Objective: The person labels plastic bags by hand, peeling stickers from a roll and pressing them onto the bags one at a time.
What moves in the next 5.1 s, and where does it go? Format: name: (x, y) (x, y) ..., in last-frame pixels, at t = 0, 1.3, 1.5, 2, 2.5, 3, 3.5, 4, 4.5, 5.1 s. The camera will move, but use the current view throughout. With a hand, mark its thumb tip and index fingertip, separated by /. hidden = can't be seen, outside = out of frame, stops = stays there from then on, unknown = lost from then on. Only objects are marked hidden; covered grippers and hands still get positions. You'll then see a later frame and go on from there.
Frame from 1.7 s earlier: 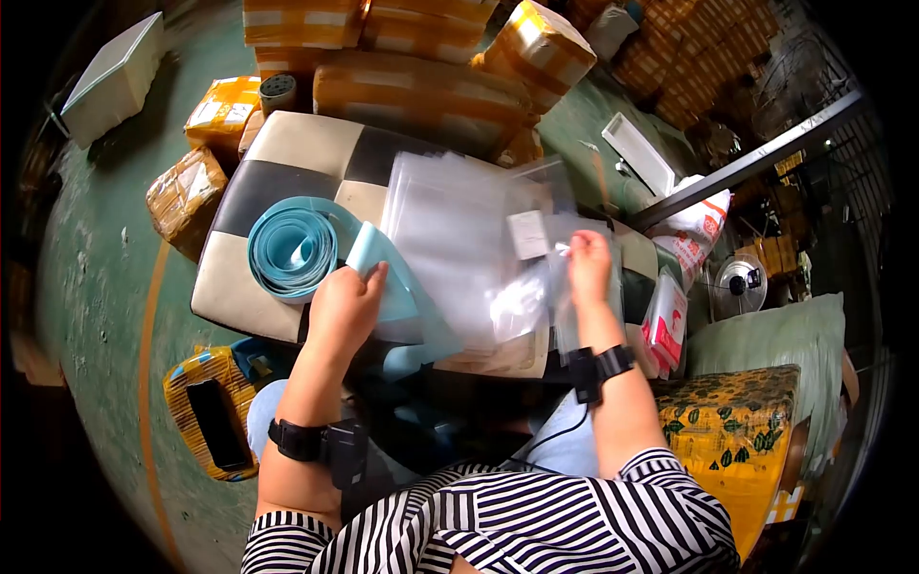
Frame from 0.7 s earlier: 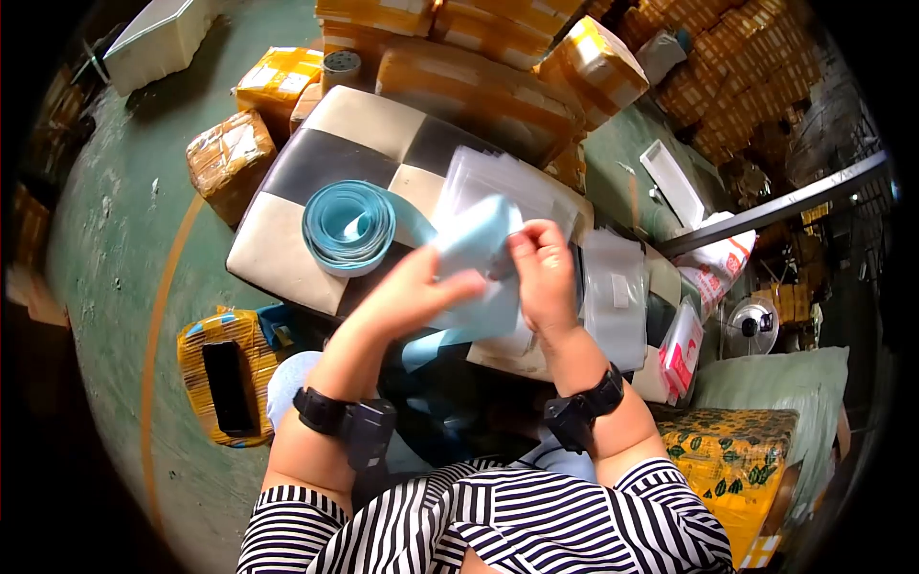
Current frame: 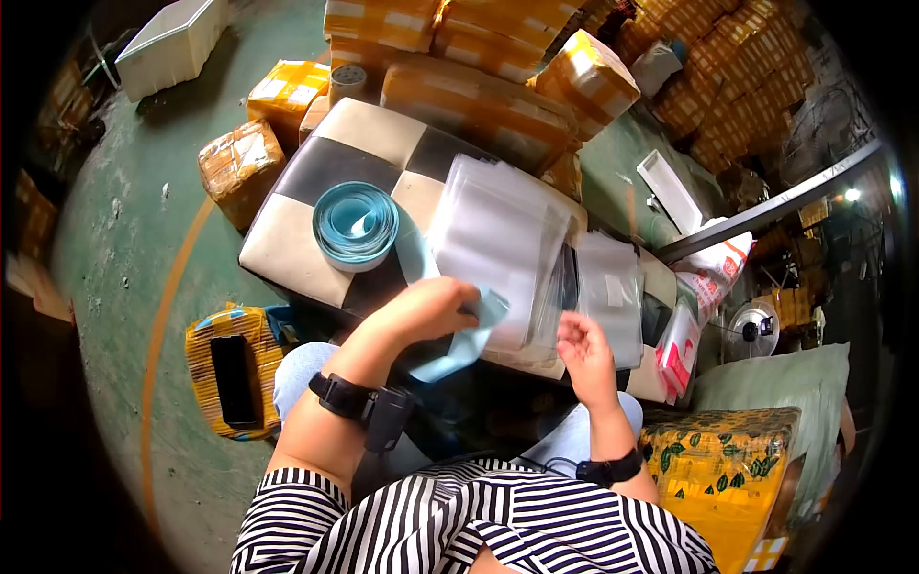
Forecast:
light blue sticker roll strip: (457, 304) (413, 282) (523, 353) (463, 278) (444, 273) (444, 274) (446, 271) (452, 269) (433, 279) (429, 279)
white sticker: hidden hidden hidden hidden hidden hidden (482, 326) (542, 313) (502, 232) (499, 239)
left hand: (470, 324)/(467, 308) (462, 361)/(466, 339) (512, 362)/(511, 353) (484, 269)/(510, 265) (490, 280)/(498, 298) (486, 284)/(492, 309) (485, 282)/(493, 301) (463, 266)/(465, 283) (496, 327)/(469, 338) (495, 330)/(468, 342)
right hand: (556, 347)/(568, 317) (583, 327)/(587, 319) (581, 334)/(582, 331) (507, 320)/(526, 282) (496, 328)/(502, 296) (504, 317)/(506, 300) (503, 317)/(506, 304) (583, 308)/(588, 307) (513, 221)/(518, 221) (510, 219)/(524, 204)

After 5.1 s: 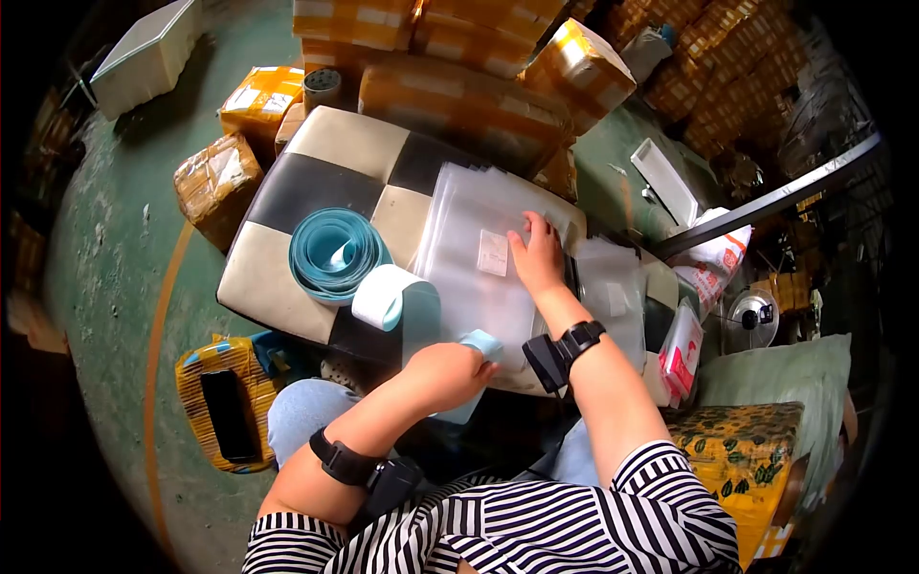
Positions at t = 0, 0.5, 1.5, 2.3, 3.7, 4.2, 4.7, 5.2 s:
light blue sticker roll strip: (419, 313) (423, 312) (450, 310) (437, 306) (424, 288) stops
clear plastic bag: (481, 265) (490, 276) (557, 298) (617, 312) stops
white sticker: (492, 253) (492, 253) (559, 280) (617, 306) stops
white sticker: hidden hidden hidden hidden (447, 343) (513, 272) (492, 248) (501, 251)
left hand: (493, 366)/(465, 378) (492, 358)/(461, 365) (461, 300)/(450, 320) (426, 269)/(445, 278) (439, 282)/(447, 313) (443, 292)/(421, 318) (460, 300)/(429, 323) (456, 299)/(427, 321)
right hand: (505, 234)/(520, 217) (529, 286)/(552, 281) (598, 290)/(593, 291) (466, 364)/(457, 348) (479, 339)/(479, 332) (533, 250)/(533, 249) (497, 237)/(509, 232) (522, 282)/(554, 267)

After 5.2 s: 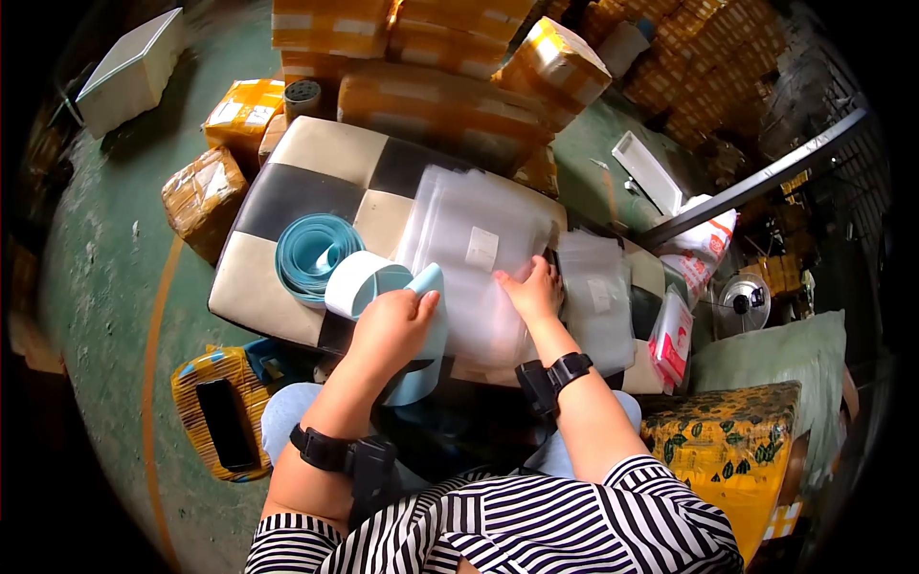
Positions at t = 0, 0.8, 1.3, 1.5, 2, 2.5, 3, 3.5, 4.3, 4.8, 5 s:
clear plastic bag: (477, 270) (593, 307) stops
white sticker: (482, 248) (587, 287) (594, 293) stops
white sticker: hidden hidden hidden hidden hidden (435, 324) (440, 331) (436, 341) (470, 251) (595, 294) (595, 294)
left hand: (437, 293)/(410, 317) (430, 284)/(422, 312) (407, 265)/(429, 274) (377, 257)/(395, 258) (429, 286)/(438, 299) (424, 285)/(434, 306) (423, 277)/(441, 297) (405, 265)/(427, 279) (423, 275)/(413, 310) stops
right hand: (505, 277)/(535, 260) (624, 288)/(624, 293) (466, 359)/(448, 339) (444, 339)/(436, 322) (440, 320)/(443, 288) (459, 319)/(456, 312) (458, 319)/(457, 306) (472, 347)/(476, 341) (478, 240)/(485, 240) (467, 267)/(480, 234) (490, 263)/(517, 238)

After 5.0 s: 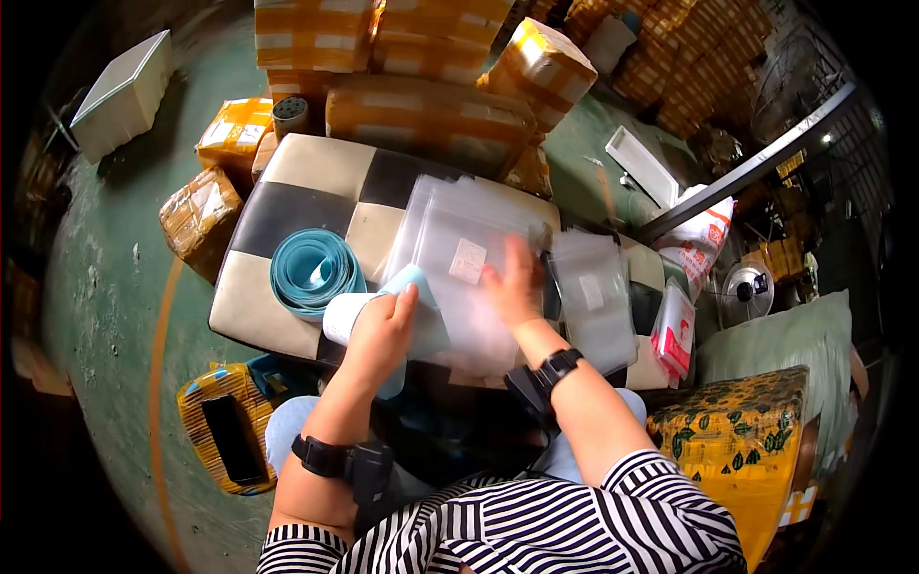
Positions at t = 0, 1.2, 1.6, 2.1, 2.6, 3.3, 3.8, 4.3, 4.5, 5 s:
light blue sticker roll strip: (402, 291) (415, 299) (394, 294) (380, 293) (381, 290) (395, 291) (394, 289) (396, 292) (402, 290) (403, 286)
clear plastic bag: hidden (468, 273) (468, 273) (468, 273) (468, 273) (468, 273) (468, 273) (503, 297) (516, 276) (594, 306)
white sticker: hidden hidden hidden (418, 327) (519, 273) (474, 259) (471, 260) (504, 269) (523, 257) (589, 289)
left hand: (413, 289)/(404, 321) (404, 278)/(416, 294) (412, 293)/(418, 303) (406, 290)/(414, 318) (362, 265)/(383, 285) (402, 280)/(394, 317) (401, 283)/(391, 317) (394, 283)/(393, 313) (405, 283)/(398, 312) (404, 280)/(402, 309)
right hand: (483, 268)/(508, 241) (581, 281)/(583, 259) (436, 321)/(432, 314) (442, 322)/(434, 309) (542, 266)/(540, 261) (474, 251)/(490, 238) (479, 284)/(507, 246) (548, 286)/(549, 284) (571, 274)/(568, 273) (625, 294)/(626, 286)

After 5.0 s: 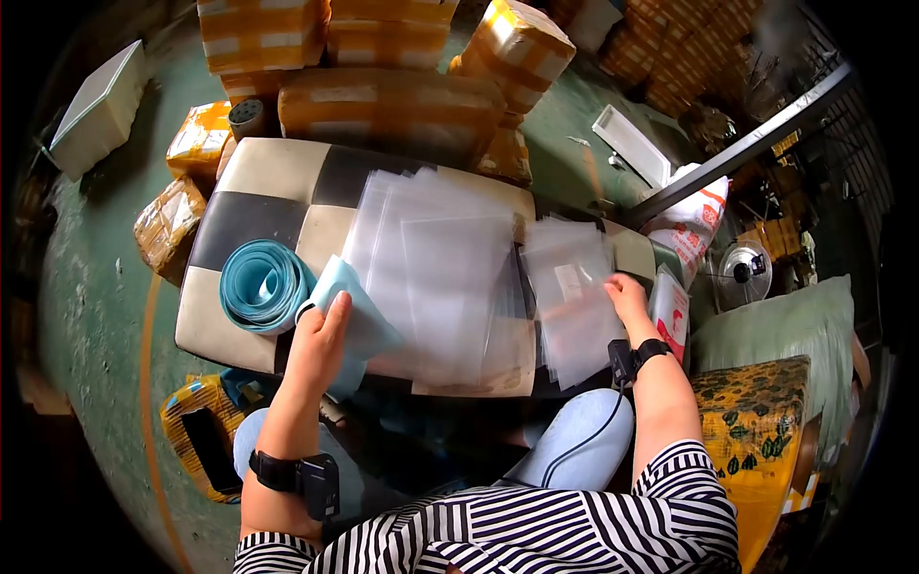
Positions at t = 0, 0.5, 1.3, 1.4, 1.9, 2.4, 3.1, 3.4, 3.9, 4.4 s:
light blue sticker roll strip: (345, 298) (328, 312) (317, 305) (320, 303) (316, 300) (332, 292) (334, 295) (334, 298) (340, 295) (343, 293)
clear plastic bag: (574, 301) (533, 327) (533, 327) (533, 327) (533, 327) (533, 327) (533, 327) (533, 327) hidden hidden
clear plastic bag: (454, 294) (454, 294) (454, 294) (454, 294) (454, 294) (454, 294) (454, 294) (462, 307) (583, 300) (576, 298)
white sticker: hidden hidden (353, 338) (356, 336) (427, 356) (475, 267) (467, 268) (467, 274) (579, 274) (577, 282)
left hand: (342, 294)/(348, 322) (305, 289)/(325, 285) (336, 303)/(357, 330) (339, 306)/(357, 331) (299, 282)/(323, 297) (324, 280)/(345, 303) (329, 289)/(349, 306) (325, 289)/(345, 310) (329, 287)/(351, 303) (352, 293)/(362, 322)
right hand: (611, 286)/(611, 277) (377, 355)/(374, 318) (377, 337)/(360, 316) (378, 335)/(363, 319) (455, 333)/(461, 331) (478, 245)/(482, 244) (489, 280)/(524, 249) (509, 278)/(514, 272) (620, 266)/(615, 266) (541, 309)/(552, 272)

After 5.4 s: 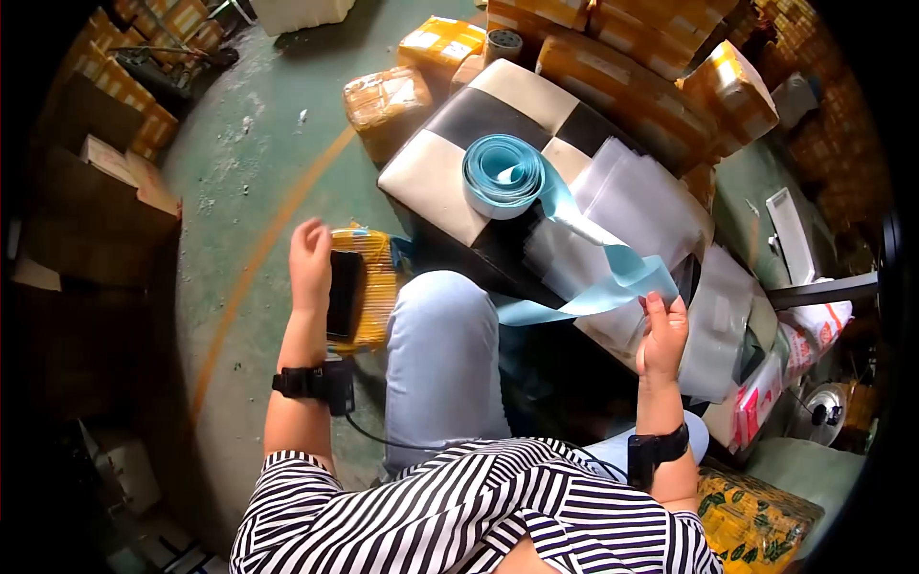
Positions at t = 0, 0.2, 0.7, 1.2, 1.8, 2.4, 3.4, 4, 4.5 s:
light blue sticker roll strip: (617, 265) (612, 272) (613, 275) (613, 284) (618, 291) (610, 290) (652, 290) (602, 297) (596, 244)
left hand: (325, 229)/(320, 220) (353, 301)/(321, 272) (359, 287)/(330, 261) (397, 312)/(399, 294) (479, 242)/(475, 238) (338, 313)/(315, 280) (452, 172)/(478, 183) (582, 255)/(575, 260) (606, 270)/(600, 232)
right hand: (652, 296)/(653, 283) (639, 303)/(641, 293) (640, 304)/(640, 291) (641, 312)/(641, 297) (641, 318)/(637, 305) (630, 321)/(626, 313) (661, 306)/(662, 296) (644, 353)/(639, 352) (603, 325)/(623, 276)

